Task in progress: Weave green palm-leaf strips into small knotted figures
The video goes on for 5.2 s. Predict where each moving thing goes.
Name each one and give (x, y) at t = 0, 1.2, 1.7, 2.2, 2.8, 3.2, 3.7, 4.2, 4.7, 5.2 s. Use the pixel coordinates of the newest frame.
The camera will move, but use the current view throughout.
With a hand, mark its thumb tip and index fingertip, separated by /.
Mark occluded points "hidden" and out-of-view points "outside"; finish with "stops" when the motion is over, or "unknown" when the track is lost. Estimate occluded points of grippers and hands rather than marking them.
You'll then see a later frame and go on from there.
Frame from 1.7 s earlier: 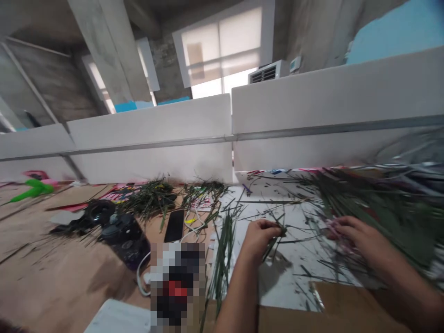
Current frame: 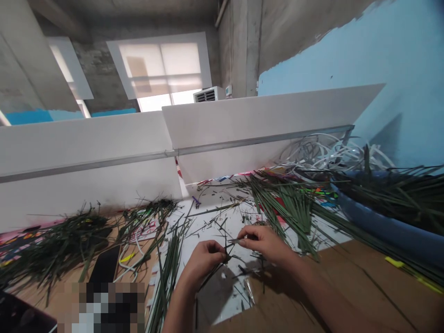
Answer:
woven green palm-leaf figure: (225, 256) (221, 239) (223, 239) (213, 233) (222, 231) (225, 232) (223, 232) (203, 227) (217, 229) (214, 228)
small pink-handled scissors: (239, 240) (234, 239) (240, 234) (246, 220) (236, 226) (238, 224) (241, 223) (232, 231) (232, 232) (240, 227)
left hand: (226, 258)/(226, 256) (224, 236)/(222, 231) (227, 238)/(226, 234) (215, 230)/(214, 227) (225, 233)/(224, 228) (229, 233)/(228, 228) (225, 232)/(223, 227) (203, 228)/(199, 223) (219, 230)/(218, 224) (216, 230)/(211, 224)
right hand: (240, 243)/(238, 243) (229, 248)/(232, 247) (235, 240)/(239, 242) (245, 220)/(239, 229) (237, 227)/(232, 235) (239, 228)/(238, 235) (242, 224)/(238, 229) (235, 232)/(230, 241) (233, 233)/(231, 242) (239, 226)/(237, 232)

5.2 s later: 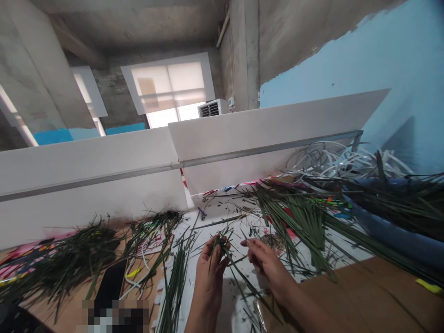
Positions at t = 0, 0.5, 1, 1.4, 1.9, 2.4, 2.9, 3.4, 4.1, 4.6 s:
woven green palm-leaf figure: (219, 242) (226, 247) (231, 250) (230, 250) (214, 250) (212, 252) (214, 249) (226, 251) (218, 249) (236, 248)
small pink-handled scissors: (247, 241) (275, 253) (275, 253) (266, 251) (259, 250) (259, 237) (264, 234) (254, 241) (277, 250) (277, 250)
left hand: (221, 244)/(217, 237) (227, 246)/(222, 242) (230, 248)/(225, 245) (230, 249)/(228, 244) (216, 248)/(217, 247) (213, 251)/(215, 246) (216, 251)/(217, 246) (225, 250)/(220, 245) (219, 249)/(213, 247) (235, 251)/(229, 250)
right hand: (246, 241)/(244, 246) (240, 248)/(238, 253) (238, 255)/(243, 262) (245, 251)/(243, 249) (272, 253)/(266, 251) (259, 236)/(254, 232) (257, 251)/(255, 246) (246, 253)/(243, 254) (262, 233)/(255, 227) (240, 248)/(239, 251)

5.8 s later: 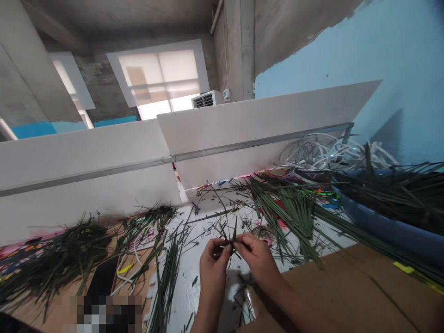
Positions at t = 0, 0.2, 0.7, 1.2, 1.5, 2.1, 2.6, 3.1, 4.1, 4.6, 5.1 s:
left hand: (232, 245)/(227, 245) (227, 243)/(225, 247) (227, 243)/(225, 247) (228, 244)/(225, 251) (227, 243)/(223, 252) (225, 242)/(222, 250) (225, 242)/(220, 251) (224, 241)/(220, 251) (230, 249)/(227, 247) (232, 248)/(226, 250) (227, 258)/(226, 247)
right hand: (235, 241)/(232, 246) (234, 241)/(234, 247) (232, 244)/(233, 246) (229, 248)/(232, 248) (229, 247)/(232, 248) (228, 248)/(231, 248) (228, 249)/(231, 248) (228, 249)/(229, 248) (231, 242)/(236, 247) (233, 245)/(235, 244) (239, 237)/(239, 237)

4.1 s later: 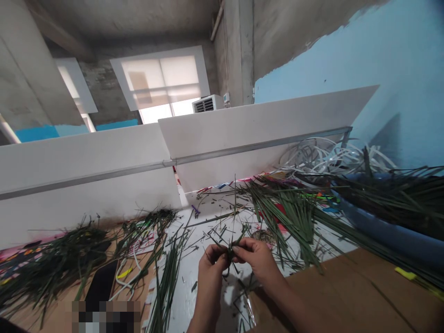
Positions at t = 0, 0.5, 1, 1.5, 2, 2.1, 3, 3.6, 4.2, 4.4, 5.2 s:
left hand: (230, 254)/(227, 252) (232, 252)/(226, 254) (227, 262)/(226, 252) (230, 259)/(230, 260) (234, 254)/(229, 254) (233, 253)/(229, 254) (231, 252)/(232, 248) (230, 252)/(230, 247) (232, 254)/(235, 250) (231, 254)/(235, 250) (231, 257)/(233, 255)
right hand: (231, 246)/(236, 252) (233, 250)/(234, 249) (239, 242)/(239, 242) (238, 240)/(238, 242) (242, 242)/(235, 231) (242, 244)/(234, 238) (236, 255)/(229, 250) (233, 259)/(233, 251) (232, 252)/(237, 248) (231, 252)/(236, 245) (231, 252)/(234, 249)

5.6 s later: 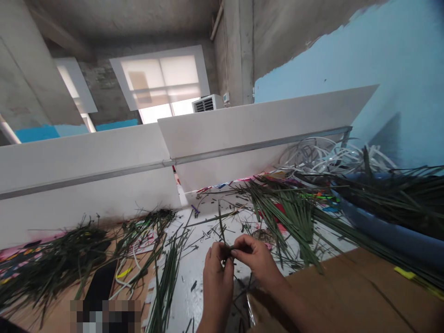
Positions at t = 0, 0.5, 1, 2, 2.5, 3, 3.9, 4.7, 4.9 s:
woven green palm-leaf figure: (228, 252) (228, 253) (230, 257) (231, 260) (232, 258) (231, 255) (230, 258) stops

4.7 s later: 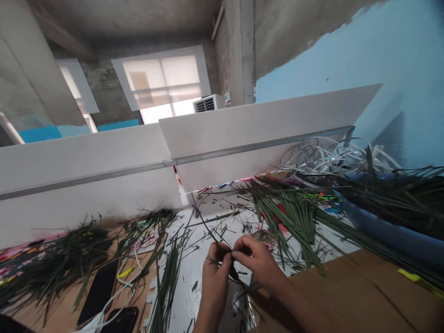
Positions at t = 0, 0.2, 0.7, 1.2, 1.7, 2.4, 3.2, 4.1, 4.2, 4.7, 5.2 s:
left hand: (232, 253)/(229, 254) (232, 253)/(230, 254) (232, 253)/(228, 253) (232, 252)/(228, 254) (234, 253)/(228, 254) (235, 251)/(230, 249) (243, 258)/(235, 246) (235, 249)/(236, 255) (235, 249)/(237, 256) (241, 254)/(235, 258) (241, 255)/(237, 260)
right hand: (233, 252)/(236, 254) (235, 251)/(236, 254) (234, 252)/(236, 253) (235, 253)/(235, 252) (232, 256)/(232, 250) (238, 248)/(237, 252) (243, 240)/(241, 246) (236, 244)/(236, 246) (236, 244)/(236, 247) (236, 245)/(239, 248) (236, 248)/(240, 250)

